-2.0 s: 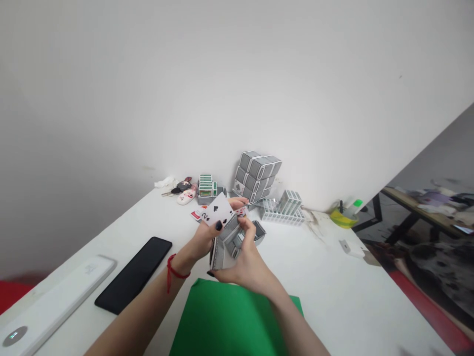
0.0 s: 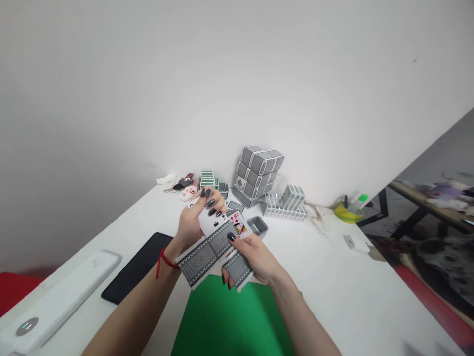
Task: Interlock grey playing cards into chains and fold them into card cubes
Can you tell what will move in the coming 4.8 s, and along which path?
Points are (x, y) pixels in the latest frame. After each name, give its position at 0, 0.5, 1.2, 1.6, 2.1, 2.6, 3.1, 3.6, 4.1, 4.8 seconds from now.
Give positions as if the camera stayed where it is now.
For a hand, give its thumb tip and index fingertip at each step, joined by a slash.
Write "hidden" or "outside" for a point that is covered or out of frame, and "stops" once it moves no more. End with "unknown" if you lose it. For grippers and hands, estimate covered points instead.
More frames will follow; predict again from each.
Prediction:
chain of interlocked grey playing cards: (221, 248) (220, 248) (221, 248) (222, 247) (250, 215) (243, 219) (246, 231) (250, 234) stops
grey-backed two of spades card: (212, 219) (212, 215) (211, 216) (212, 216) (249, 184) (222, 202) (221, 216) (223, 223) (227, 225) (224, 221)
left hand: (212, 192)/(209, 197) (215, 197)/(210, 201) (214, 197)/(210, 204) (215, 197)/(211, 206) (200, 185)/(217, 182) (227, 207)/(228, 218) (220, 212)/(224, 211) (228, 224)/(231, 224) (232, 225)/(233, 226) (229, 226)/(229, 227)
right hand: (231, 237)/(219, 247) (233, 234)/(219, 242) (233, 236)/(222, 248) (232, 234)/(223, 247) (257, 222)/(245, 215) (240, 240)/(259, 199) (248, 237)/(262, 243) (251, 235)/(258, 242) (253, 234)/(266, 240) (252, 233)/(264, 241)

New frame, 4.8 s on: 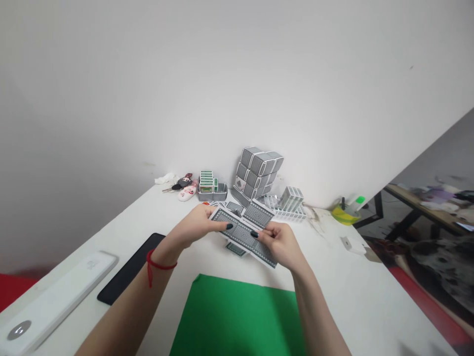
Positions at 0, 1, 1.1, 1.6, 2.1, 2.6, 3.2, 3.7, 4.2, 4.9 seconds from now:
chain of interlocked grey playing cards: (252, 233) (255, 230) (255, 231) (253, 233) (254, 233) (253, 233) (253, 233) (254, 228) (253, 227) (255, 223)
grey-backed two of spades card: (224, 222) (233, 221) (233, 221) (230, 223) (236, 227) (235, 227) (238, 230) (239, 221) (241, 222) hidden
left hand: (229, 227)/(229, 228) (236, 211)/(240, 211) (236, 212)/(241, 212) (233, 219)/(229, 226) (239, 223)/(234, 231) (238, 217)/(225, 229) (241, 221)/(230, 233) (228, 209)/(232, 207) (246, 228)/(239, 206) (244, 221)/(239, 202)
right hand: (252, 234)/(264, 242) (258, 232)/(267, 239) (258, 232)/(266, 239) (256, 234)/(275, 241) (255, 234)/(266, 240) (254, 234)/(269, 241) (253, 234)/(264, 240) (254, 229)/(270, 235) (252, 228)/(270, 239) (255, 227)/(264, 233)

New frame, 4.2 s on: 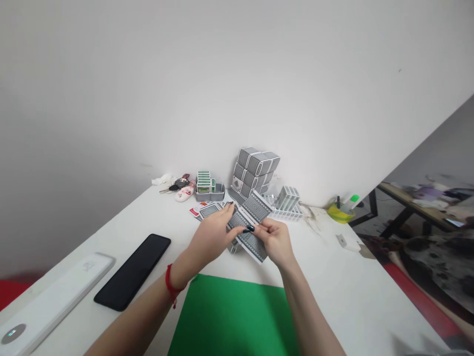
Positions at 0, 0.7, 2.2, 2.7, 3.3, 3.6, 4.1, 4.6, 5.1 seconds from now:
chain of interlocked grey playing cards: (250, 225) (252, 222) (260, 215) (251, 223) (245, 237) (245, 237) (243, 237) (245, 237) (248, 241)
grey-backed playing card: (209, 211) hidden (211, 211) (211, 209) (223, 200) (225, 200) (227, 197) (230, 200) (227, 211)
left hand: (243, 227)/(237, 206) (241, 220)/(236, 202) (207, 219)/(208, 208) (202, 216)/(203, 216) (209, 198)/(215, 198) (216, 202)/(215, 197) (216, 199)/(215, 195) (223, 204)/(221, 196) (220, 215)/(224, 214)
right hand: (249, 227)/(267, 237) (252, 225)/(261, 231) (265, 215)/(269, 222) (258, 227)/(260, 217) (255, 245)/(252, 220) (254, 245)/(250, 217) (251, 243)/(249, 221) (251, 240)/(251, 222) (257, 221)/(258, 228)

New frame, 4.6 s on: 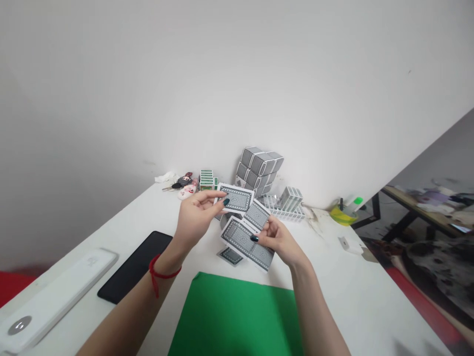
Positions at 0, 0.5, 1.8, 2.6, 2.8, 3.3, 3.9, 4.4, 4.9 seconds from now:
chain of interlocked grey playing cards: (248, 236) (251, 240) (244, 248) (242, 249) (242, 250) (244, 253) (244, 254) (243, 256) (248, 255)
grey-backed playing card: (235, 199) (230, 210) (220, 215) (215, 219) (215, 221) (216, 226) stops
left hand: (228, 203)/(225, 195) (224, 214)/(227, 213) (223, 209)/(228, 204) (219, 216)/(214, 229) (219, 218)/(214, 231) (218, 222)/(217, 233) (218, 223)/(213, 235) (218, 222)/(208, 234) (219, 226)/(212, 237)
right hand: (254, 240)/(255, 221) (261, 220)/(261, 228) (253, 224)/(253, 231) (251, 226)/(248, 230) (250, 227)/(245, 229) (250, 228)/(248, 234) (252, 228)/(244, 227) (250, 230)/(242, 229) (252, 230)/(253, 237)

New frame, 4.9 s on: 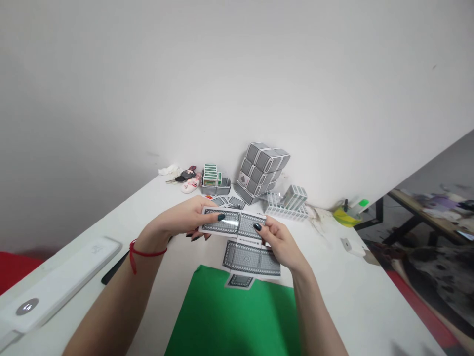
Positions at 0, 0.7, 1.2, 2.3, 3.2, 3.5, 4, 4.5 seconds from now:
chain of interlocked grey playing cards: (251, 251) (251, 244) (254, 246) (255, 244) (253, 246) (253, 247) (255, 245) (257, 240)
grey-backed playing card: (221, 222) (226, 216) (229, 219) (232, 212) (227, 219) (226, 222) (230, 225) (232, 215)
left hand: (223, 221)/(216, 232) (233, 210)/(238, 209) (231, 212)/(237, 211) (236, 205)/(240, 201) (234, 211)/(236, 211) (233, 213)/(236, 215) (231, 216)/(236, 220) (240, 215)/(240, 200)
right hand: (256, 227)/(257, 234) (258, 224)/(264, 232) (262, 221)/(265, 231) (264, 220)/(266, 229) (259, 223)/(264, 233) (258, 222)/(263, 234) (259, 224)/(264, 235) (264, 220)/(268, 230)

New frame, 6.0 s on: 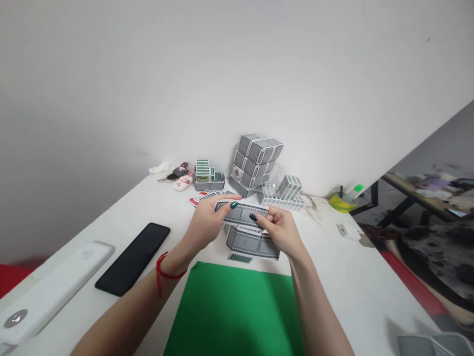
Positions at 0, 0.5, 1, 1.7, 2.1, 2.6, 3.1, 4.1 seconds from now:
left hand: (235, 203)/(241, 200) (237, 206)/(242, 200) (237, 207)/(241, 209) (242, 209)/(247, 209) (241, 211)/(244, 215) (241, 209)/(244, 212) (243, 212)/(245, 217) (237, 204)/(235, 218)
right hand: (254, 216)/(266, 226) (256, 215)/(267, 225) (256, 215)/(267, 223) (253, 214)/(267, 224) (254, 217)/(268, 225) (251, 215)/(261, 222) (253, 218)/(258, 223) (249, 215)/(257, 222)

